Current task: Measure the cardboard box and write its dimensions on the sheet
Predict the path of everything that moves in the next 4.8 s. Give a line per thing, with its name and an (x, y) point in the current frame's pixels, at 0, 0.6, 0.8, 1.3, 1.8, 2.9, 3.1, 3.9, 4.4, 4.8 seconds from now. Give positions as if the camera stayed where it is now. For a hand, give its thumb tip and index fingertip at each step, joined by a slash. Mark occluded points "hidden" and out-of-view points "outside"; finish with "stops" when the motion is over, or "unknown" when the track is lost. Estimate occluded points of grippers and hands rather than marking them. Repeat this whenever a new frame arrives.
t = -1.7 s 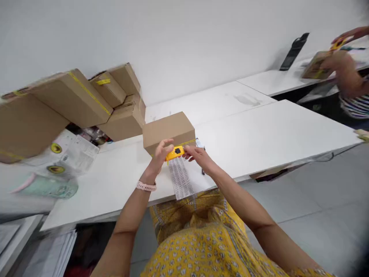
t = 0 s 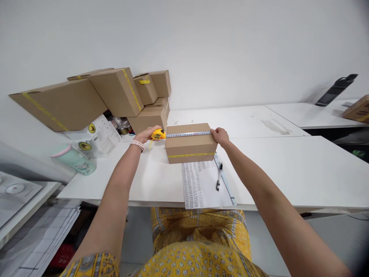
cardboard box with yellow tape: (190, 142) (190, 142) (190, 142) (190, 142) (190, 142) (188, 134) (188, 135) (188, 135) (189, 135) (188, 148)
yellow tape measure: (158, 135) (193, 161) (194, 151) (197, 158) (197, 158) (181, 160) (184, 165) (186, 172) (184, 173) (182, 197)
left hand: (163, 127)/(161, 132) (193, 150)/(199, 158) (192, 138)/(198, 146) (197, 146)/(201, 152) (197, 147)/(201, 154) (180, 151)/(182, 150) (186, 157)/(187, 159) (186, 163)/(189, 166) (183, 167)/(185, 165) (182, 195)/(185, 184)
right hand: (211, 130)/(214, 135) (203, 118)/(200, 121) (200, 123)/(197, 123) (194, 128)/(191, 125) (192, 126)/(191, 124) (207, 119)/(202, 121) (207, 121)/(201, 121) (200, 124)/(191, 119) (202, 123)/(194, 117) (198, 148)/(198, 138)

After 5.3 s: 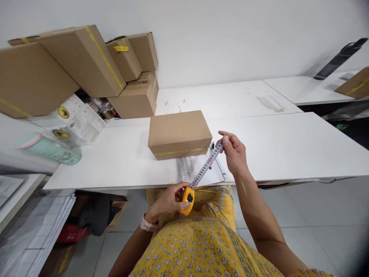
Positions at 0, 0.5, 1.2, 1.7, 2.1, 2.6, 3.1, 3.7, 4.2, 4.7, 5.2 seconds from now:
cardboard box with yellow tape: (179, 135) (179, 135) (183, 132) (187, 125) stops
yellow tape measure: (187, 200) (187, 176) (166, 133) (178, 124) (175, 125) stops
black and clear pen: (211, 155) (211, 155) (211, 155) (211, 155) (223, 147) (230, 152) (215, 185) (211, 148) (204, 140) (200, 139) (199, 139)
left hand: (191, 205)/(192, 189) (190, 186)/(183, 162) (178, 145)/(172, 129) (187, 134)/(183, 119) (203, 171)/(204, 160) (203, 175)/(203, 160) (204, 176)/(204, 160) (204, 175)/(204, 160) (198, 169)/(201, 163) stops
right hand: (224, 136)/(218, 132) (211, 168)/(203, 163) (206, 166)/(208, 158) (207, 168)/(209, 159) (212, 155)/(217, 149) (237, 162)/(230, 151) (216, 200)/(217, 195) (218, 159)/(217, 169) (201, 149)/(203, 151) stops

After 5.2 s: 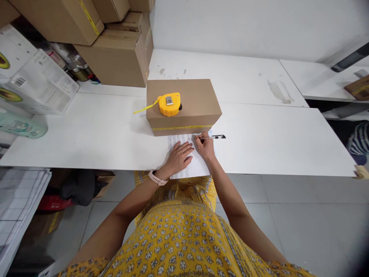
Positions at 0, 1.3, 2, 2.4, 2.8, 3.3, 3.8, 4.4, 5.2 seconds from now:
black and clear pen: (210, 137) (211, 137) (214, 137) (212, 137) (213, 136) (213, 136) (213, 136) (214, 136) (203, 158)
left hand: (191, 156)/(194, 150) (191, 156)/(194, 150) (191, 156)/(194, 150) (191, 156)/(195, 150) (191, 156)/(195, 150) (191, 156)/(194, 150) (191, 156)/(195, 150) (191, 156)/(195, 150) (176, 118)/(172, 103)
right hand: (196, 136)/(199, 140) (197, 137)/(200, 140) (199, 137)/(201, 140) (199, 136)/(201, 139) (199, 137)/(201, 139) (199, 137)/(201, 140) (199, 136)/(202, 139) (200, 136)/(202, 139) (215, 150)/(209, 137)

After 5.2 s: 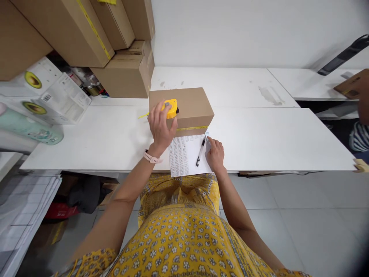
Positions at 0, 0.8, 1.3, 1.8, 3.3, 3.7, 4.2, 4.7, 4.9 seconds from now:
yellow tape measure: (170, 109) (185, 137) (164, 123) (116, 106) (161, 169) (188, 140) (189, 142) (149, 142) (147, 134)
left hand: (174, 120)/(171, 108) (195, 147)/(189, 121) (172, 130)/(163, 109) (121, 98)/(117, 104) (165, 165)/(171, 157) (189, 122)/(190, 133) (191, 125)/(192, 134) (148, 135)/(145, 135) (144, 125)/(143, 126)
right hand: (213, 149)/(207, 138) (202, 136)/(195, 132) (217, 114)/(215, 123) (208, 98)/(210, 103) (196, 90)/(198, 97) (183, 86)/(184, 91) (181, 87)/(183, 92) (213, 103)/(210, 107) (208, 105)/(206, 99)

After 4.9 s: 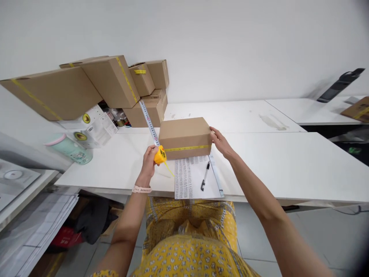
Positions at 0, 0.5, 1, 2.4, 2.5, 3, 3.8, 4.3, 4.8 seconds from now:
cardboard box with yellow tape: (185, 138) (191, 130) (188, 129) (187, 142) (188, 141) (188, 141) (190, 140) (191, 134) (192, 129)
yellow tape measure: (160, 155) (168, 149) (191, 176) (187, 191) (189, 194) (193, 200) (178, 137) (183, 126) (191, 121)
left hand: (158, 147)/(158, 148) (169, 141)/(167, 140) (193, 168)/(192, 168) (190, 188)/(190, 181) (193, 193)/(191, 184) (199, 206)/(189, 179) (186, 144)/(185, 135) (194, 142)/(189, 123) (200, 133)/(202, 118)
right hand: (211, 132)/(210, 127) (204, 115)/(201, 118) (203, 118)/(193, 111) (196, 150)/(196, 143) (202, 146)/(200, 139) (202, 163)/(196, 162) (198, 175)/(197, 169) (199, 175)/(197, 168) (207, 177)/(203, 168)

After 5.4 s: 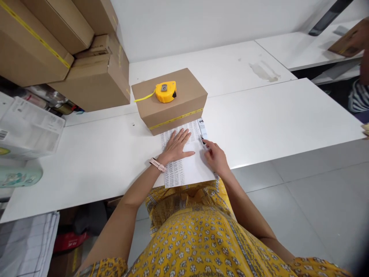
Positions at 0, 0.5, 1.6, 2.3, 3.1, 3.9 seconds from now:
black and clear pen: (207, 146) (210, 140) (210, 135) stops
left hand: (193, 152)/(191, 133) (195, 151)/(192, 133) (192, 146)/(192, 133) (186, 139)/(192, 134) stops
right hand: (207, 151)/(202, 141) (213, 133)/(209, 143) (194, 135)/(200, 139) stops

